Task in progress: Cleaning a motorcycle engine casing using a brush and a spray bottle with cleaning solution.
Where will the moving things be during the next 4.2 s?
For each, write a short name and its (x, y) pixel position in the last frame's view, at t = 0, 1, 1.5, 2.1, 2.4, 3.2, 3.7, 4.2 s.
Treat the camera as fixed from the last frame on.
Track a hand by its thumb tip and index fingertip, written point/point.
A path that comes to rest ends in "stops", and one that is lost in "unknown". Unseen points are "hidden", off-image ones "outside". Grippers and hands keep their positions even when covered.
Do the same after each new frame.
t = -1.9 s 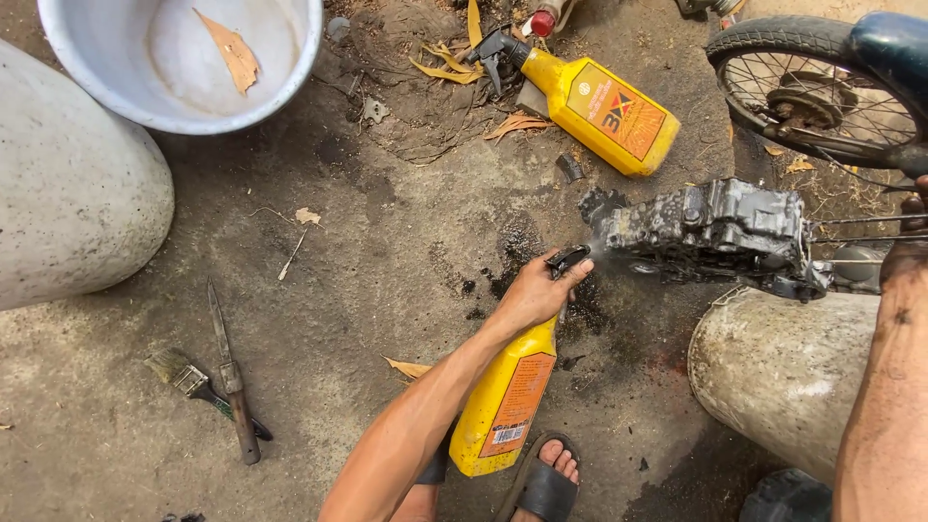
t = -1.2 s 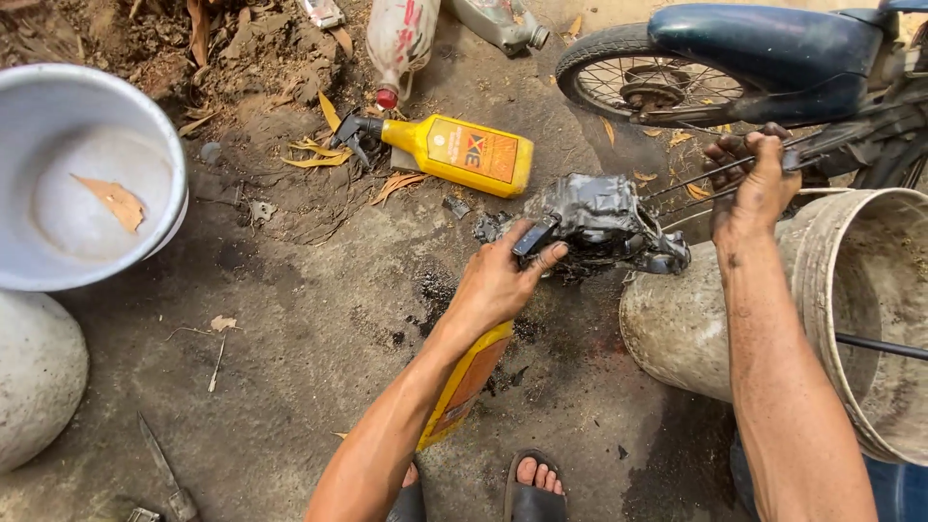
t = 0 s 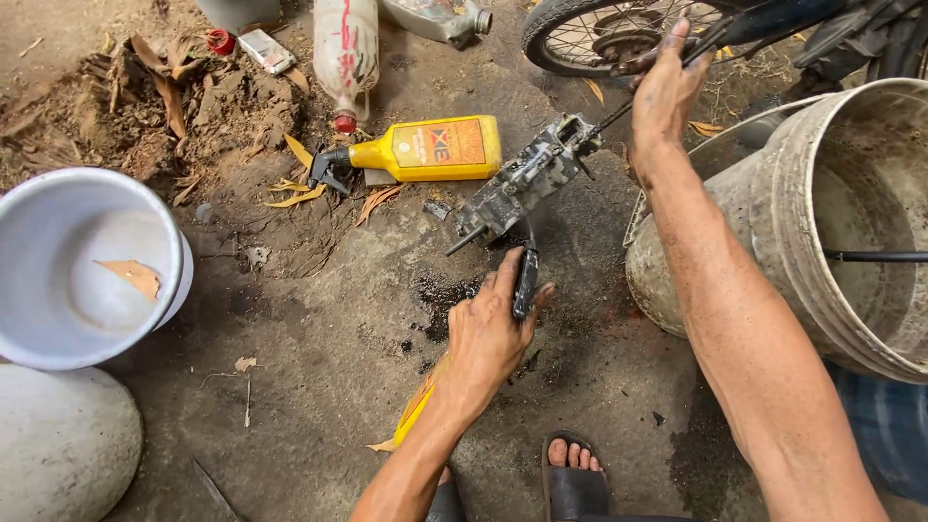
metal engine casing with long studs: (529, 181) hidden hidden (536, 209) (558, 204) (552, 229) (546, 245) (552, 252)
yellow spray bottle with black trigger: (432, 391) (327, 326) (306, 294) stops
dark-handled paintbrush: outside outside outside outside (396, 439) (435, 236) (473, 203) (491, 209)
left hand: (545, 293)/(516, 246) (328, 299)/(249, 264) outside outside (367, 467)/(410, 415) (436, 230)/(445, 231) (478, 203)/(485, 208) (494, 221)/(494, 201)

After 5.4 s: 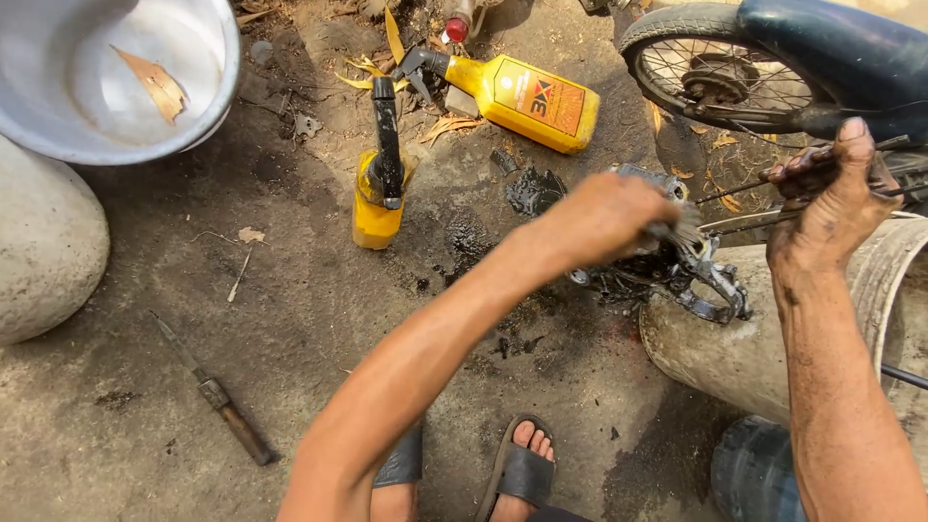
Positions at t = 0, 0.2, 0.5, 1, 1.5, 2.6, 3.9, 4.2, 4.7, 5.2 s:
metal engine casing with long studs: (660, 261) (670, 275) (659, 279) (666, 280) (660, 263) (667, 232) (658, 241) stops
dark-handled paintbrush: (670, 228) (693, 234) (705, 236) (698, 243) (694, 217) (629, 262) (572, 248) (541, 257) (552, 228) (569, 222)
left hand: (654, 220)/(668, 223) (672, 216)/(679, 229) (675, 219)/(679, 222) (657, 230)/(676, 235) (661, 203)/(670, 206) (626, 266)/(634, 259) (581, 255)/(583, 248) (552, 264)/(554, 254) (564, 241)/(566, 233) (568, 227)/(576, 214)
right hand: (852, 124)/(839, 144) (840, 131)/(829, 153) (784, 144)/(757, 165) (772, 148)/(728, 169) (807, 123)/(753, 138) (912, 132)/(858, 156) (919, 163)/(887, 183) (901, 173)/(884, 179) (872, 203)/(855, 189) (844, 185)/(841, 184)

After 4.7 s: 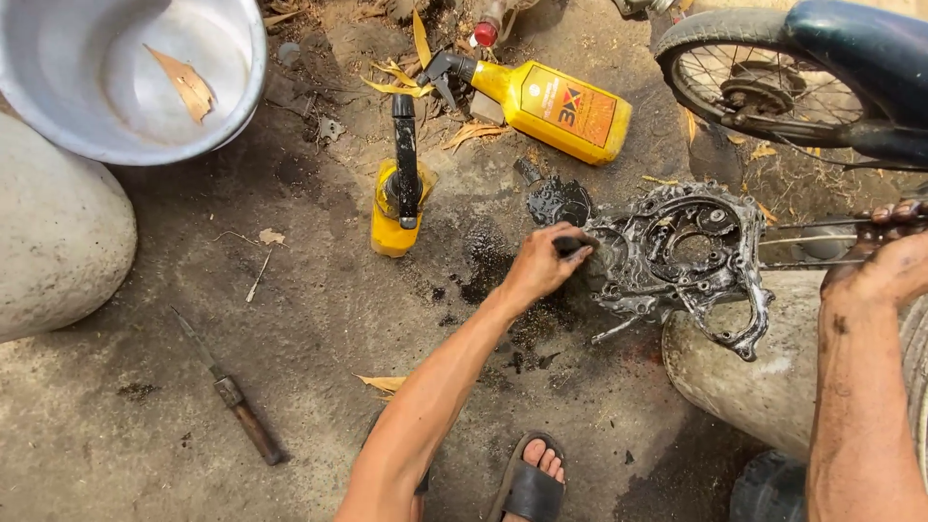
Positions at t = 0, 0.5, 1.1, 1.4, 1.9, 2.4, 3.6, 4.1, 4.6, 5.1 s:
dark-handled paintbrush: (577, 245) (596, 239) (630, 228) (617, 204) (625, 214) (628, 207) (662, 261) (641, 260) (651, 259) (642, 226)
left hand: (589, 258)/(592, 250) (594, 242)/(604, 230) (634, 231)/(639, 222) (623, 228)/(615, 224) (644, 223)/(635, 221) (643, 222)/(636, 213) (666, 278)/(672, 267) (632, 270)/(641, 267) (637, 253)/(662, 241) (656, 232)/(669, 205)
right hand: outside/(919, 218) (906, 213)/(903, 211) (915, 221)/(907, 217) outside/(911, 213) outside/(922, 210) outside/(915, 204) outside/(921, 203) outside outside outside/(924, 204)

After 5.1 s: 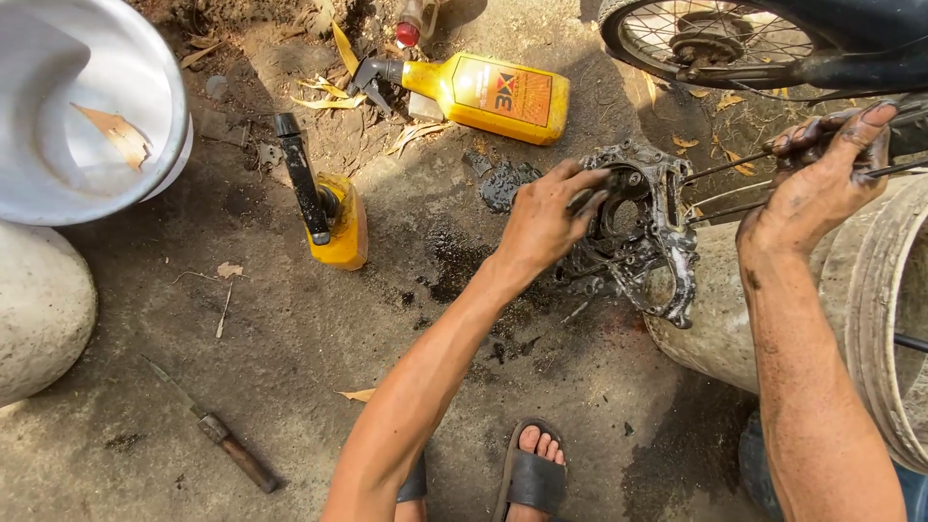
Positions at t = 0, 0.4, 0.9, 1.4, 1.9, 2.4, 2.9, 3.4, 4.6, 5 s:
dark-handled paintbrush: (583, 200) (606, 202) (592, 218) (605, 218) (598, 204) (601, 221) (590, 222) (593, 231) (624, 256) (605, 244)
left hand: (598, 204)/(605, 174) (601, 204)/(605, 186) (591, 195)/(608, 187) (608, 204)/(632, 178) (620, 211)/(628, 187) (620, 226)/(628, 201) (626, 217)/(629, 200) (631, 239)/(637, 219) (632, 260)/(642, 242) (596, 250)/(589, 248)
right hand: (885, 111)/(844, 132) (881, 111)/(838, 125) (881, 111)/(834, 129) (885, 115)/(841, 135) (878, 113)/(846, 131) (876, 125)/(840, 142) (871, 121)/(836, 136) (874, 114)/(838, 129) (854, 113)/(860, 115) (863, 112)/(841, 122)

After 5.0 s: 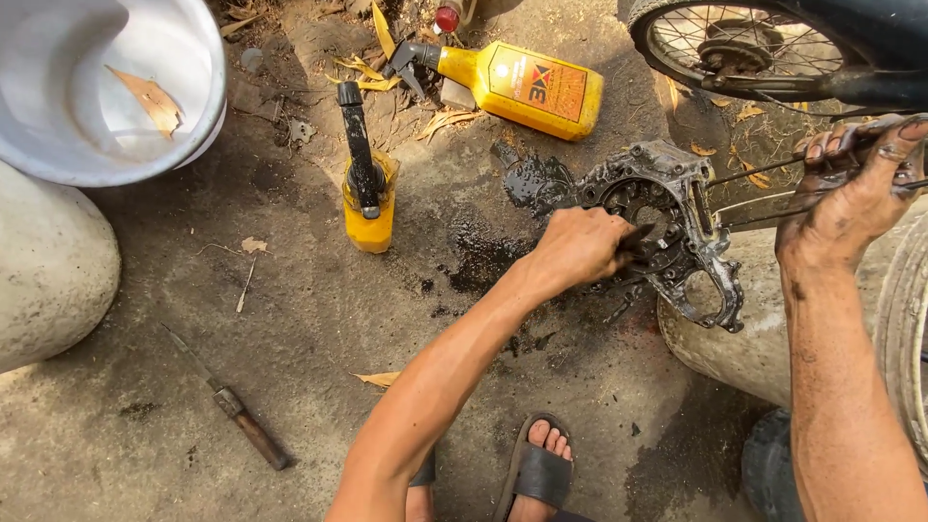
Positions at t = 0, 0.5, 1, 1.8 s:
metal engine casing with long studs: (660, 229) (672, 229) (664, 228) (643, 238)
dark-handled paintbrush: (632, 242) (626, 227) (625, 211) (571, 174)
left hand: (622, 247)/(615, 245) (629, 224)/(644, 199) (625, 218)/(646, 192) (595, 185)/(596, 160)
right hand: (911, 123)/(882, 133) outside/(897, 132) outside/(905, 132) (905, 142)/(870, 154)

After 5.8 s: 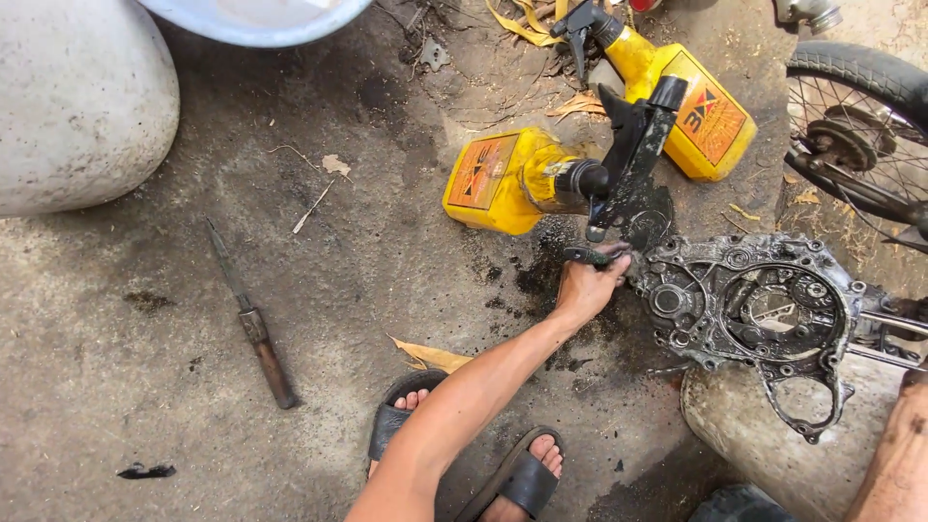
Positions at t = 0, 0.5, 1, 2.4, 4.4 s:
metal engine casing with long studs: hidden (741, 326) (766, 344) (776, 352) hidden
dark-handled paintbrush: (597, 257) (634, 191) (848, 268) (905, 273) (632, 252)
left hand: (633, 271)/(632, 261) (654, 205)/(638, 218) (859, 301)/(866, 282) (861, 287)/(867, 287) (657, 264)/(656, 254)

